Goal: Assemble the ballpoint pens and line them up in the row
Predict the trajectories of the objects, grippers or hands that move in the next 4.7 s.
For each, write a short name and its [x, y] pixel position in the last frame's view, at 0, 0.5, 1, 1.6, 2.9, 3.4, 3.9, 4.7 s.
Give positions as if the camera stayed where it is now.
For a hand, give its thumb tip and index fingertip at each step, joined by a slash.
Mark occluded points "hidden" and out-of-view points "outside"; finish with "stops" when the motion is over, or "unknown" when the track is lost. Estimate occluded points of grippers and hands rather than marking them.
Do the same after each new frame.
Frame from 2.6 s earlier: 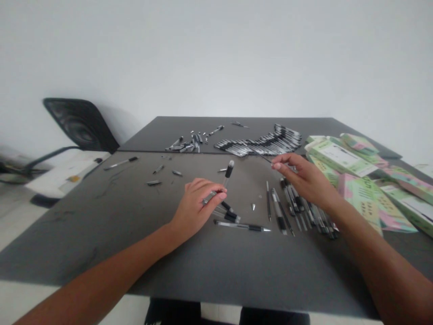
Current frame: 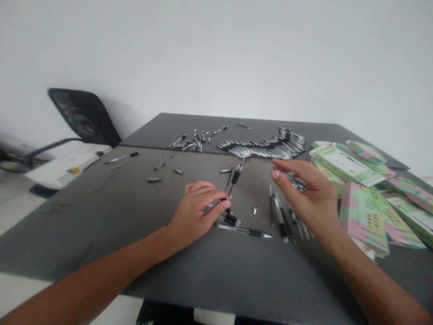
clear pen barrel with black grip: [231, 186] [211, 164] [215, 165] [229, 179] [204, 178] [201, 175] [206, 178] [235, 216]
black ink refill: [233, 181] [212, 159] [216, 161] [231, 175] [204, 175] [201, 174] [206, 177] hidden
clear pen cap with black clip: [225, 171] hidden hidden [250, 158] [229, 198] [229, 197] [233, 201] [255, 259]
silver cone pen tip: [254, 210] [254, 210] [254, 210] [254, 210] [254, 210] [254, 210] [255, 214] [256, 185]
left hand: [227, 201]/[228, 201] [210, 177]/[213, 176] [213, 179]/[215, 177] [222, 192]/[225, 193] [232, 202]/[204, 201] [229, 195]/[202, 199] [234, 201]/[206, 203] [254, 262]/[219, 242]
right hand: [275, 174]/[273, 163] [229, 172]/[227, 170] [226, 169]/[225, 170] [248, 164]/[246, 162] [229, 205]/[224, 197] [258, 217]/[251, 211] [256, 216]/[253, 217] [256, 179]/[252, 169]

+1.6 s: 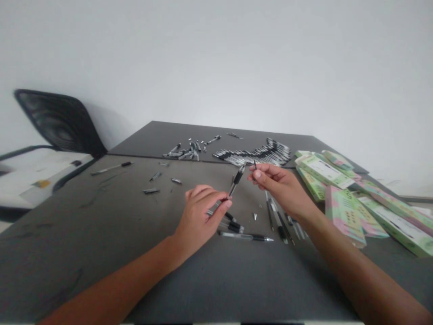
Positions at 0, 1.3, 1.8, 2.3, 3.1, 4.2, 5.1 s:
clear pen barrel with black grip: [233, 187] [213, 187] [209, 185] [214, 188] [244, 222] stops
black ink refill: [235, 183] [213, 185] [209, 183] [214, 186] hidden hidden hidden
clear pen cap with black clip: [256, 168] [241, 205] [239, 204] [244, 208] [270, 261] [269, 258] [271, 261]
silver cone pen tip: [255, 216] [255, 216] [255, 216] [256, 220] [261, 192] [263, 198] [259, 200]
left hand: [228, 201]/[230, 201] [242, 209]/[213, 210] [237, 202]/[210, 208] [242, 208]/[215, 212] [267, 265]/[231, 250] [266, 258]/[232, 250] [267, 259]/[233, 252]
right hand: [253, 173]/[248, 171] [239, 212]/[232, 205] [260, 222]/[252, 217] [258, 222]/[255, 222] [262, 186]/[256, 177] [265, 191]/[266, 185] [255, 209]/[261, 184]

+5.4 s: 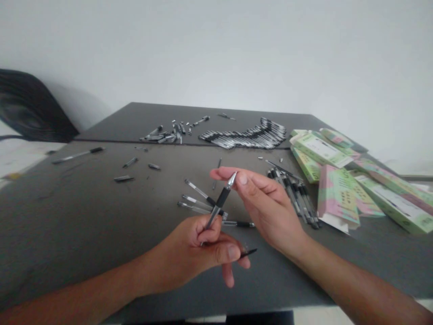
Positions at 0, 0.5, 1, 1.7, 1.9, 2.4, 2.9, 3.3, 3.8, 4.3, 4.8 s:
clear pen barrel with black grip: [216, 209] [215, 209] [217, 211] [216, 216] [214, 209] [218, 216] [217, 211] [216, 208] [214, 209] [215, 209] [182, 180]
clear pen cap with black clip: [246, 254] [246, 255] [248, 258] [248, 260] [245, 253] [248, 262] [246, 263] [246, 259] [247, 262] [247, 258] [223, 213]
silver cone pen tip: [233, 179] [227, 178] [230, 179] [232, 184] [226, 178] [233, 183] [229, 180] [230, 178] [227, 178] [227, 177] [178, 146]
left hand: [245, 248]/[205, 245] [247, 250]/[205, 246] [249, 255]/[209, 246] [245, 258]/[212, 245] [247, 256]/[210, 243] [249, 264]/[211, 244] [245, 267]/[211, 244] [244, 261]/[210, 243] [247, 265]/[207, 248] [245, 258]/[207, 247] [219, 209]/[182, 213]
right hand: [238, 177]/[220, 173] [230, 184]/[214, 180] [233, 182]/[215, 179] [224, 194]/[220, 190] [239, 181]/[211, 168] [226, 187]/[216, 186] [229, 185]/[216, 182] [229, 182]/[215, 180] [230, 183]/[212, 178] [230, 181]/[217, 175] [222, 227]/[208, 202]

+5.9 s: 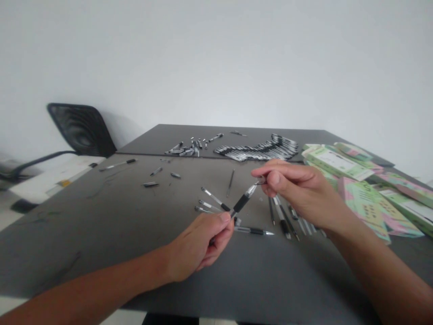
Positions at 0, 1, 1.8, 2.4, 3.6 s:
clear pen barrel with black grip: [235, 209] [239, 213] [238, 207] [249, 221] [240, 205]
clear pen cap with black clip: [262, 181] [271, 192] [261, 191] [280, 206] [260, 184]
silver cone pen tip: [252, 190] [262, 199] hidden hidden hidden
left hand: [232, 212]/[216, 242] [233, 213]/[211, 243] [233, 209]/[224, 237] [242, 225]/[226, 247] [233, 213]/[226, 239]
right hand: [263, 177]/[248, 174] [274, 183]/[277, 180] [264, 185]/[258, 174] [333, 158]/[245, 147] [298, 165]/[243, 151]

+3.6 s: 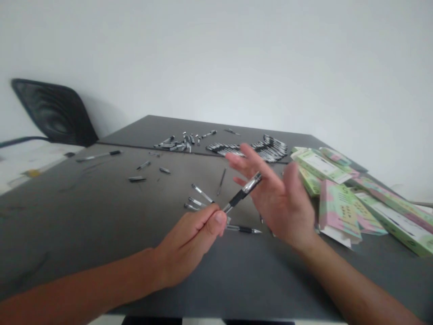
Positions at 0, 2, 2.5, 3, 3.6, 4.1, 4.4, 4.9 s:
right hand: [292, 167]/[238, 149] [279, 140]/[281, 137] [278, 138]/[280, 135] [291, 129]/[295, 112] [286, 179]/[284, 179] [289, 197]/[290, 196] [292, 198]/[293, 198] [279, 188]/[283, 192]

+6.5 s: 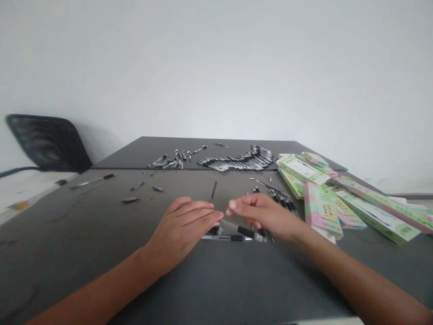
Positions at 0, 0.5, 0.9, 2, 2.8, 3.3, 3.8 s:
clear pen barrel with black grip: [235, 227] [215, 199] [218, 201] [219, 205] [218, 205] [221, 213] [221, 214]
black ink refill: hidden [269, 187] [269, 189] [257, 166] [256, 174] [283, 178] [289, 179]
left hand: [215, 223]/[222, 219] [213, 208]/[217, 208] [214, 210]/[218, 210] [215, 213]/[220, 214] [214, 214]/[219, 213] [218, 218]/[222, 219] [217, 220]/[221, 219]
right hand: [232, 201]/[233, 214] [280, 188]/[279, 189] [278, 192]/[280, 194] [261, 176]/[264, 183] [254, 182]/[249, 170] [304, 161]/[286, 175] [305, 164]/[286, 179]

